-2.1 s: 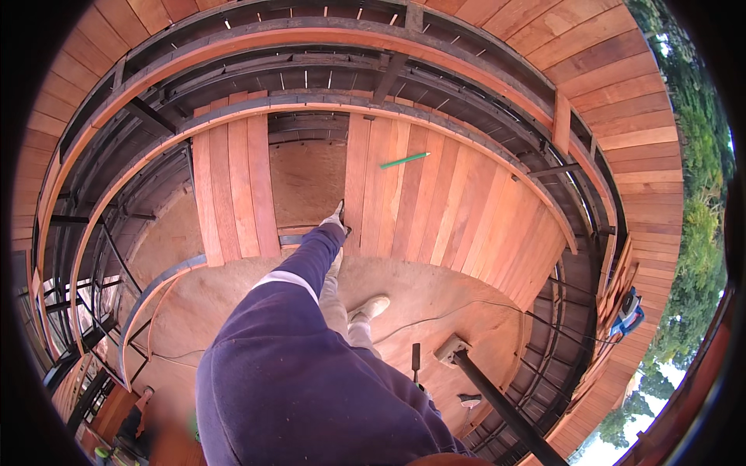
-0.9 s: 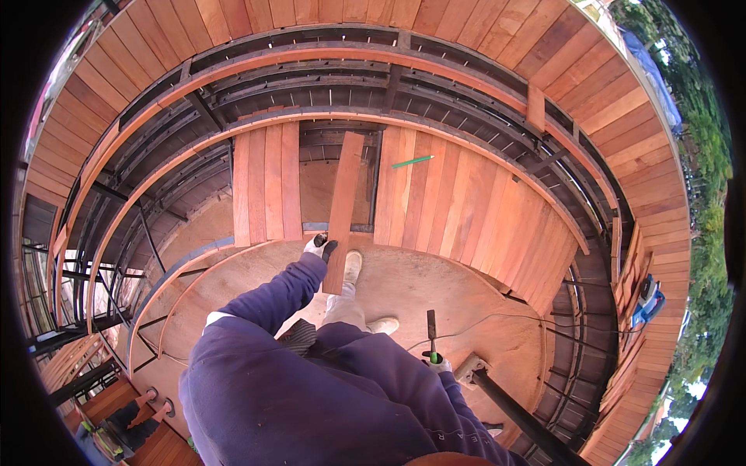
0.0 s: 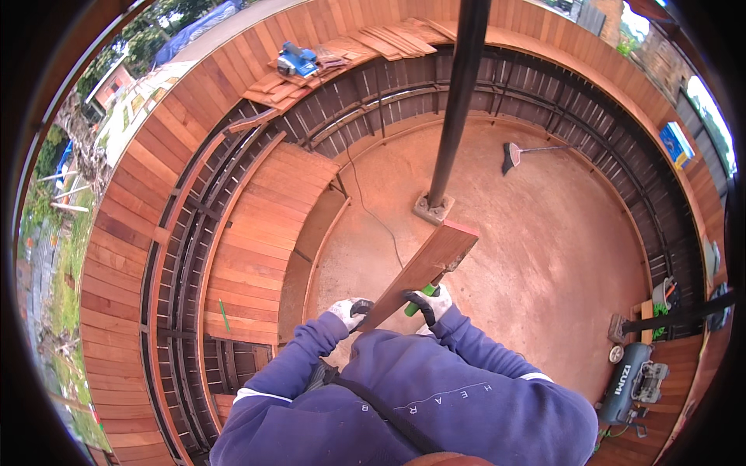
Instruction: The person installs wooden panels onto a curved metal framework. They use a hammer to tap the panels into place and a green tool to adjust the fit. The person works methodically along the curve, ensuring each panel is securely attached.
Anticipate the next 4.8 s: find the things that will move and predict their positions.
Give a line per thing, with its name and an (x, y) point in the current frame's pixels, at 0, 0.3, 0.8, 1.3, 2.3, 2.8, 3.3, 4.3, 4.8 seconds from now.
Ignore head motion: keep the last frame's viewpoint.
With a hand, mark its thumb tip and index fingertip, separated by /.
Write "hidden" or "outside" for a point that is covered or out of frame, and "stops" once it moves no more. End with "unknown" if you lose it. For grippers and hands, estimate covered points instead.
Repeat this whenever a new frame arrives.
tapered wooden plank with red end: (417, 276) (483, 285) (503, 233) (544, 173) (551, 139) (515, 96) (518, 66) (507, 49) (505, 52)
green-handled machete: (429, 287) (498, 286) (563, 259) (570, 189) (570, 144) (535, 95) (540, 66) (511, 43) (515, 49)
left hand: (366, 317)/(369, 302) (484, 298)/(490, 279) (510, 246)/(498, 244) (552, 178)/(545, 186) (525, 205)/(518, 212) (495, 129)/(491, 133) (511, 91)/(508, 93) (486, 45)/(480, 38) (492, 58)/(483, 53)
right hand: (410, 296)/(409, 296) (484, 298)/(484, 292) (554, 276)/(555, 267) (569, 203)/(567, 194) (570, 155)/(569, 150) (538, 106)/(535, 101) (539, 75)/(538, 70) (516, 48)/(515, 47) (518, 50)/(520, 53)

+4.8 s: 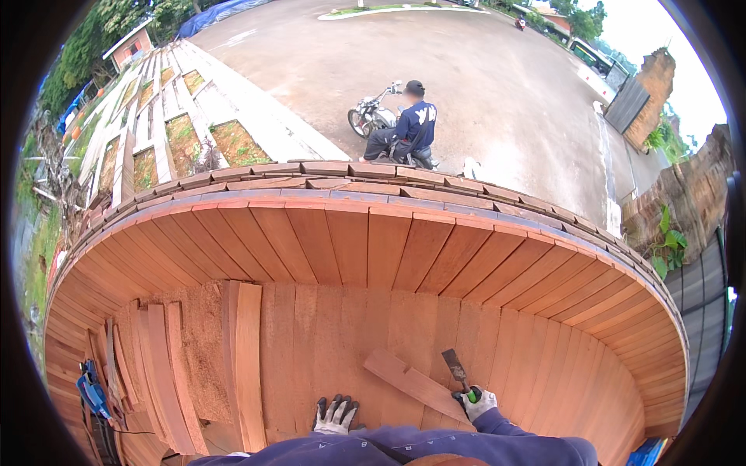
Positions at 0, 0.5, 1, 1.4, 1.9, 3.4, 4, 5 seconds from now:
tapered wooden plank with red end: (427, 391) (423, 391) (423, 391) (427, 384) (419, 409) outside (335, 446) outside
green-handled machete: (462, 379) (462, 383) (461, 380) (458, 370) (443, 387) outside outside outside
left hand: (361, 429)/(355, 405) (354, 427)/(356, 409) (353, 428)/(355, 409) (361, 423)/(352, 397) (339, 421)/(332, 407) outside (351, 457)/(355, 447) outside
right hand: (461, 396)/(465, 396) (459, 399)/(466, 399) (461, 398)/(466, 398) (460, 389)/(465, 387) (446, 410)/(451, 402) outside outside outside

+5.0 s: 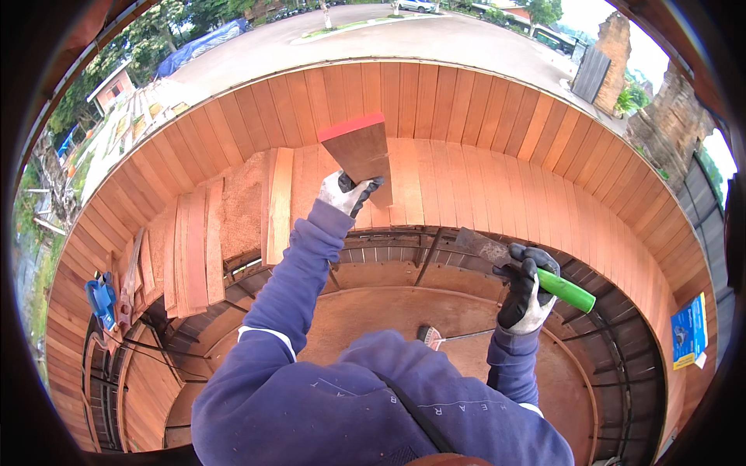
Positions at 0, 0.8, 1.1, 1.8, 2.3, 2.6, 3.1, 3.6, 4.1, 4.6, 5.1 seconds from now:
tapered wooden plank with red end: (364, 161) (430, 220) (436, 229) (426, 253) (420, 249) (420, 240) (414, 256) (411, 250) (412, 252) (415, 255) (408, 250)
green-handled machete: (525, 270) (612, 328) (584, 322) (553, 341) (575, 346) (542, 313) (543, 291) (556, 351) (542, 323) (552, 352) (549, 327)
left hand: (373, 180)/(375, 175) (416, 222)/(421, 207) (417, 228)/(424, 212) (402, 248)/(413, 229) (392, 246)/(404, 225) (395, 239)/(405, 220) (395, 248)/(401, 231) (390, 245)/(397, 227) (396, 250)/(401, 233) (396, 247)/(403, 233) (386, 247)/(396, 230)
right hand: (534, 262)/(532, 251) (625, 354)/(639, 317) (583, 327)/(597, 302) (541, 334)/(551, 320) (575, 361)/(577, 325) (534, 316)/(547, 287) (557, 289)/(549, 276) (552, 355)/(554, 331) (544, 329)/(534, 305) (539, 363)/(554, 331) (546, 337)/(535, 309)

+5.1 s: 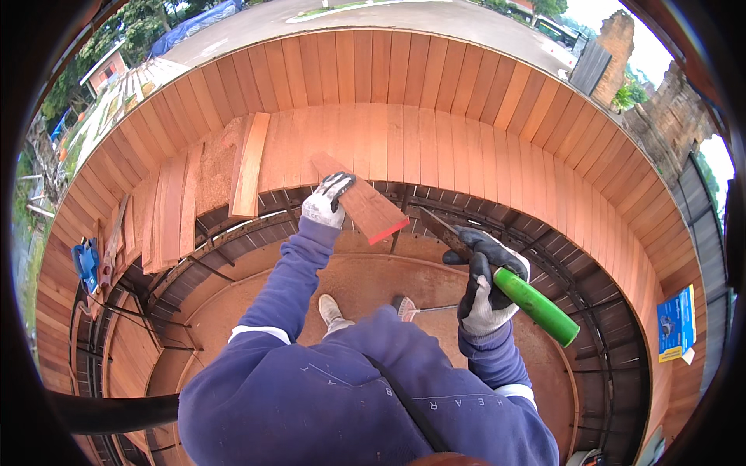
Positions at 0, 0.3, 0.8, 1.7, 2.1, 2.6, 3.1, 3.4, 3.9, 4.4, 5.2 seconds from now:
tapered wooden plank with red end: (364, 203) (363, 200) (359, 203) (344, 214) (349, 193) (352, 190) (346, 186) (356, 187) (358, 191) (355, 191) (328, 204)
green-handled machete: (490, 270) (472, 278) (470, 266) (438, 284) (464, 283) (447, 249) (445, 262) (453, 257) (503, 268) (449, 247) (451, 287)
left hand: (342, 200)/(352, 182) (343, 197)/(350, 179) (334, 200)/(346, 184) (336, 206)/(341, 185) (336, 190)/(341, 172) (341, 190)/(348, 174) (337, 187)/(343, 168) (347, 189)/(354, 171) (343, 191)/(352, 174) (340, 195)/(351, 177) (321, 201)/(324, 184)
right hand: (484, 278)/(475, 251) (453, 280)/(456, 262) (442, 258)/(451, 236) (422, 287)/(412, 268) (452, 279)/(457, 239) (425, 249)/(438, 225) (422, 248)/(419, 227) (443, 240)/(437, 218) (503, 266)/(502, 233) (429, 243)/(438, 222) (432, 283)/(427, 263)

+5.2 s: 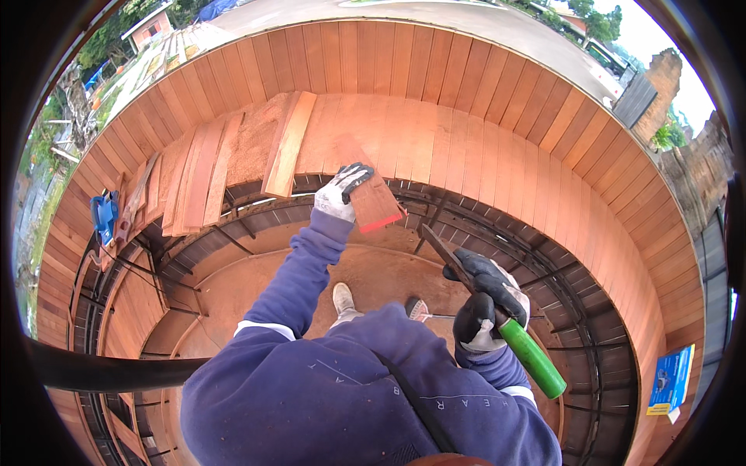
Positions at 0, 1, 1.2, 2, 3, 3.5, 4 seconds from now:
tapered wooden plank with red end: (368, 195) (356, 196) (350, 194) (342, 201) (358, 189) (376, 176) (374, 170)
green-handled machete: (490, 309) (460, 255) (462, 274) (442, 234) (456, 240) (474, 258) (459, 234)
left hand: (361, 189)/(368, 173) (354, 198)/(357, 178) (346, 195)/(350, 175) (341, 201)/(339, 180) (355, 191)/(359, 165) (362, 178)/(369, 159) (362, 180)/(369, 159)
right hand: (472, 302)/(470, 280) (443, 245)/(444, 224) (443, 276)/(447, 242) (432, 225)/(427, 209) (450, 229)/(435, 218) (448, 253)/(469, 223) (436, 226)/(444, 202)

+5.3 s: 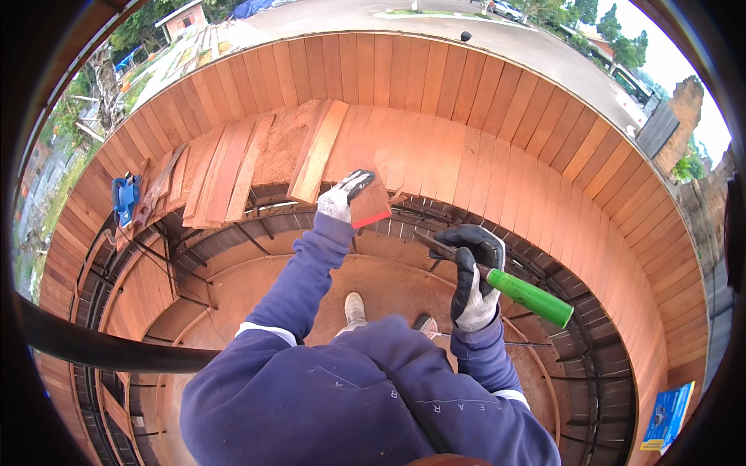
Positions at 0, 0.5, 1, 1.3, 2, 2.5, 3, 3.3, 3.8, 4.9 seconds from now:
tapered wooden plank with red end: (366, 195) (368, 192) (377, 194) (377, 196) (374, 199) (375, 201) (366, 202) (337, 179) (314, 111) (336, 64)
green-handled machete: (485, 274) (496, 259) (517, 273) (511, 275) (480, 281) (500, 293) (460, 303) (470, 299) (529, 233) (529, 217)
left hand: (365, 201)/(368, 177) (368, 197)/(372, 177) (378, 196)/(381, 177) (378, 204)/(381, 177) (376, 201)/(375, 181) (375, 203)/(376, 182) (366, 200)/(367, 179) (352, 174)/(344, 162) (303, 97)/(298, 90) (325, 45)/(330, 38)
right hand: (467, 252)/(465, 234) (487, 248)/(486, 242) (509, 269)/(511, 255) (501, 277)/(510, 252) (467, 275)/(474, 254) (482, 294)/(492, 270) (442, 303)/(450, 279) (458, 300)/(464, 279) (524, 229)/(527, 217) (526, 217)/(529, 211)

